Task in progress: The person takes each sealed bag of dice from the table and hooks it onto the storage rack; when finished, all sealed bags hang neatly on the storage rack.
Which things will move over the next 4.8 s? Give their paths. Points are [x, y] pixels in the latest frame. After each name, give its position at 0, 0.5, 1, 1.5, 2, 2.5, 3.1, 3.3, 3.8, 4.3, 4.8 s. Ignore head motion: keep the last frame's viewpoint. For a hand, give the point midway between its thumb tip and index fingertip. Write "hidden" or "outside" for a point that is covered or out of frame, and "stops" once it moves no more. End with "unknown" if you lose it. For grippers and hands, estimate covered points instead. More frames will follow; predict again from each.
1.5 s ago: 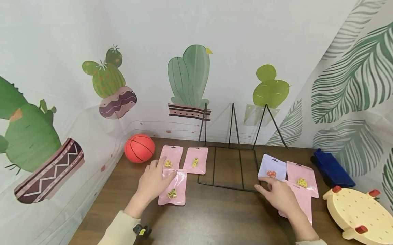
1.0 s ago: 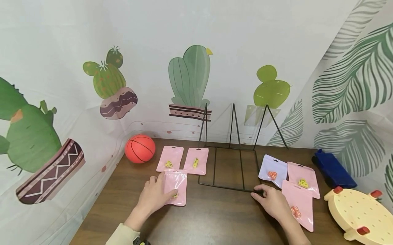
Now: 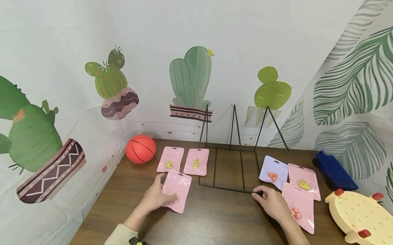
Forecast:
pink bag with yellow dice: [176, 191] [177, 191] [185, 181] [193, 171] [197, 164] [198, 160] [202, 141] [203, 133] [205, 126] stops
left hand: [171, 187] [175, 192] [183, 184] [192, 175] [196, 169] [197, 164] [201, 147] [201, 139] [203, 132] [197, 134] [188, 144]

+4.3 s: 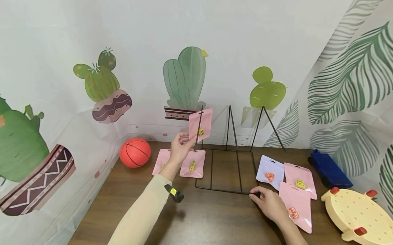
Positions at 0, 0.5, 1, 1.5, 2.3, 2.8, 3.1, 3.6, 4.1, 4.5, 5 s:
pink bag with yellow dice: [162, 161] [162, 161] [162, 161] [167, 162] [168, 170] [165, 173] [164, 172] [177, 170] [193, 170] [195, 165] [195, 163]
left hand: [193, 136] [183, 146] [174, 159] [171, 163] [168, 166] [162, 167] [163, 172] [177, 175] [191, 173] [193, 169] [193, 164]

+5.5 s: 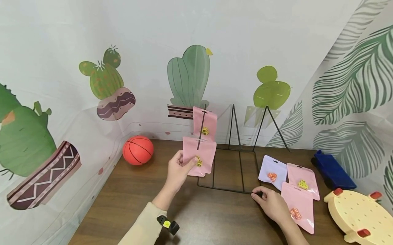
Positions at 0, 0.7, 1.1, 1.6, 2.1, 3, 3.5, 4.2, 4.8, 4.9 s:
pink bag with yellow dice: [199, 155] [202, 138] [203, 133] stops
pink bag with yellow dice: [198, 173] [198, 173] [198, 173] [198, 173] [196, 162] [197, 164] [192, 164] [193, 175] [213, 174] [218, 173]
left hand: [196, 158] [199, 142] [198, 141] [193, 150] [192, 158] [195, 161] [190, 163] [187, 171] [209, 179] [213, 178]

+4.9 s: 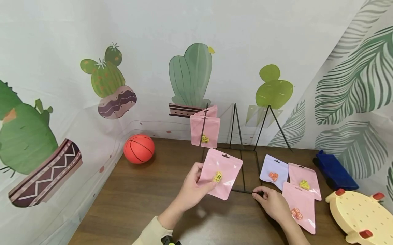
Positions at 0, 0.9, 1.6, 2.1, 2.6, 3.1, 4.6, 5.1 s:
pink bag with yellow dice: [220, 174] [238, 166] [239, 162] [238, 153] [237, 139] [236, 128] [232, 124] [232, 124]
left hand: [214, 178] [231, 171] [234, 166] [233, 158] [235, 146] [235, 135] [219, 161] [205, 178]
right hand: [254, 193] [254, 193] [254, 193] [254, 193] [254, 194] [254, 194] [257, 194] [282, 197]

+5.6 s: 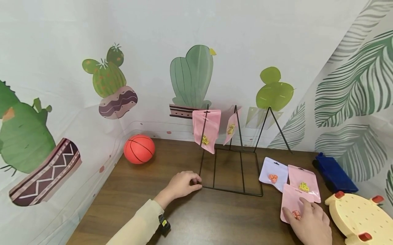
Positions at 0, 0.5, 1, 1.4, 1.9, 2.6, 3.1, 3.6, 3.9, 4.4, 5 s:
pink bag with orange dice: [297, 206] [293, 207] [291, 208] [288, 210] [288, 212] [278, 204] [263, 190] [251, 180] [248, 175] [243, 170] [240, 158]
right hand: [293, 205] [296, 210] [297, 210] [296, 210] [296, 211] [283, 207] [265, 195] [256, 187] [253, 182] [248, 179] [244, 167]

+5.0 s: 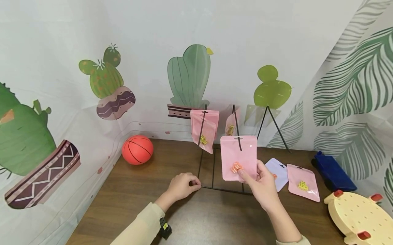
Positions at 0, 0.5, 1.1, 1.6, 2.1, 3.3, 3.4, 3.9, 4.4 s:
pink bag with orange dice: [239, 158] [237, 145] [236, 138] stops
lavender bag with orange dice: [277, 174] [277, 174] [277, 174] [277, 174] [277, 174] [274, 173] [275, 172] [272, 168] [269, 166]
right hand: [243, 167] [240, 153] [240, 147] [247, 155] [263, 164] [283, 179] [281, 178] stops

